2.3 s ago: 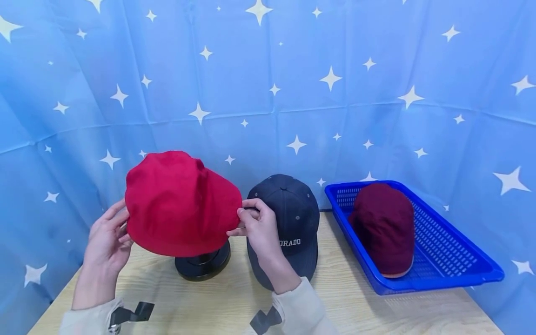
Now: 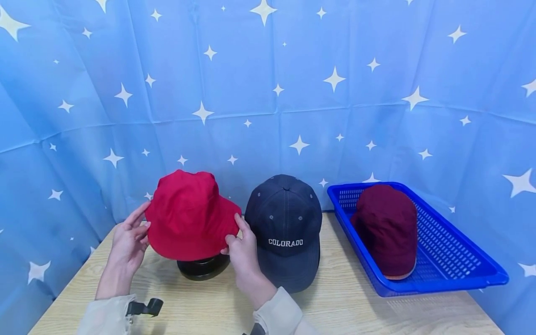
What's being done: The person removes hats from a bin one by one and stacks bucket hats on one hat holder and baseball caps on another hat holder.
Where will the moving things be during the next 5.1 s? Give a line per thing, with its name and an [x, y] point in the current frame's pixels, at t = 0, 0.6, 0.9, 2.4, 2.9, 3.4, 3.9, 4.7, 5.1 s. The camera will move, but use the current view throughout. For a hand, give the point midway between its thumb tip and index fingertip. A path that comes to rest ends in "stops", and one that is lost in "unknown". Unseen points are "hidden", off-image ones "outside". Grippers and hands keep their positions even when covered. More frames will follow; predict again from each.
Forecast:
red bucket hat: [190, 218] [191, 224] [193, 226] [196, 229] [195, 229] [195, 228] [193, 229] [198, 228] [198, 228]
left hand: [156, 210] [159, 216] [161, 220] [167, 229] [165, 227] [162, 226] [162, 222] [136, 206] [164, 198]
right hand: [237, 225] [236, 235] [236, 237] [235, 239] [234, 240] [231, 235] [228, 228] [227, 226] [251, 215]

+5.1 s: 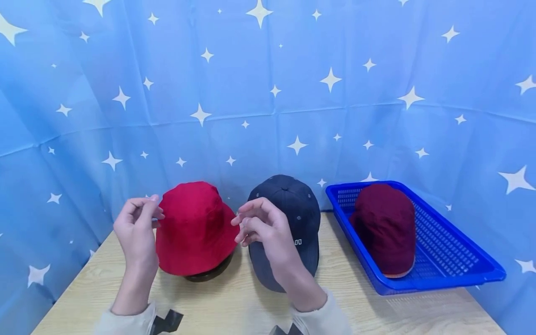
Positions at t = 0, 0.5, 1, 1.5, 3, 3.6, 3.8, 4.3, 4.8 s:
maroon bucket hat: [385, 228] [385, 228] [385, 228] [385, 228] [383, 230] [385, 218] [387, 213] [390, 207] [392, 194]
orange bucket hat: [397, 275] [397, 275] [397, 275] [397, 275] [397, 275] [388, 258] [381, 243] [378, 233] [377, 225]
left hand: [162, 199] [213, 212] [270, 231] [323, 252] [369, 245] stops
right hand: [248, 215] [281, 216] [336, 201] [364, 193] [382, 211] [398, 190] [409, 179] [419, 173] [428, 159]

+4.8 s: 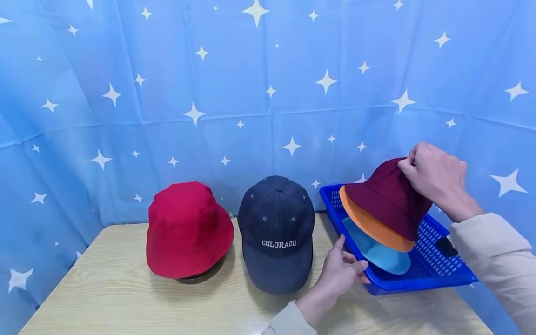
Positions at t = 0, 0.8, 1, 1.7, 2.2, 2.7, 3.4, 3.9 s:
maroon bucket hat: [391, 198] [391, 208] [386, 212] [383, 219] [401, 194] [399, 182] [372, 210] [372, 225]
orange bucket hat: [374, 228] [376, 238] [372, 242] [366, 245] [383, 246] stops
left hand: [362, 247] [363, 247] [363, 248] [361, 247] [361, 247] [362, 247] [348, 231] [352, 238]
right hand: [421, 162] [418, 177] [417, 175] [407, 184] [423, 162] [435, 141] [392, 170] [401, 180]

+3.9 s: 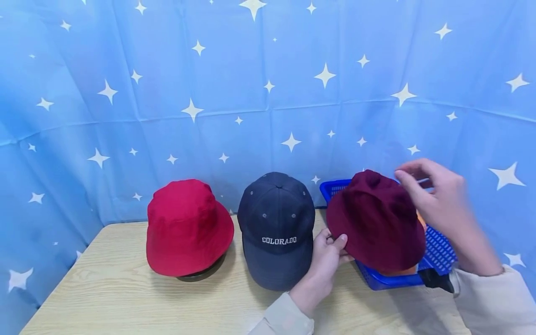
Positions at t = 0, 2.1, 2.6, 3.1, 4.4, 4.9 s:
maroon bucket hat: [376, 221] [388, 222] [382, 218] [351, 212] [222, 194] [183, 194]
left hand: [353, 234] [358, 231] [350, 226] [318, 222] [179, 199] unknown
right hand: [402, 175] [433, 203] unknown

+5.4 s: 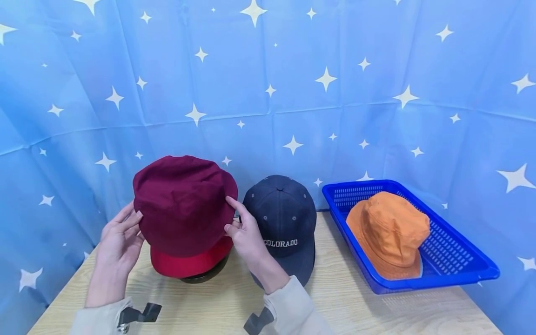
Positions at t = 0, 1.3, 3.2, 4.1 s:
maroon bucket hat: [184, 206] [187, 215] [188, 219] [189, 223]
right hand: [233, 211] [229, 225] [229, 228] [228, 234]

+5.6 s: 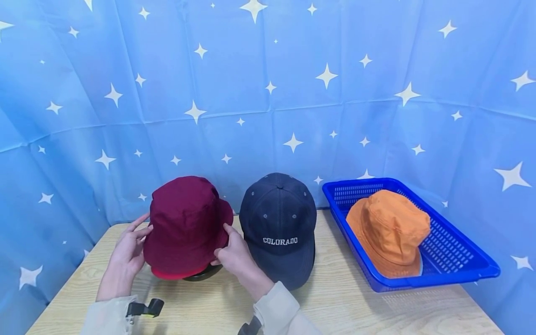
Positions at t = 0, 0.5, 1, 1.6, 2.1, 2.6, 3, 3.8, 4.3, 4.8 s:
left hand: [157, 219] [151, 219] [154, 222] [153, 221] [146, 209] [162, 197] [204, 206] [315, 232] [363, 251] [365, 243]
right hand: [227, 238] [224, 240] [226, 244] [222, 248] [212, 253] [242, 241] [283, 230] [374, 207] [395, 211] [396, 218]

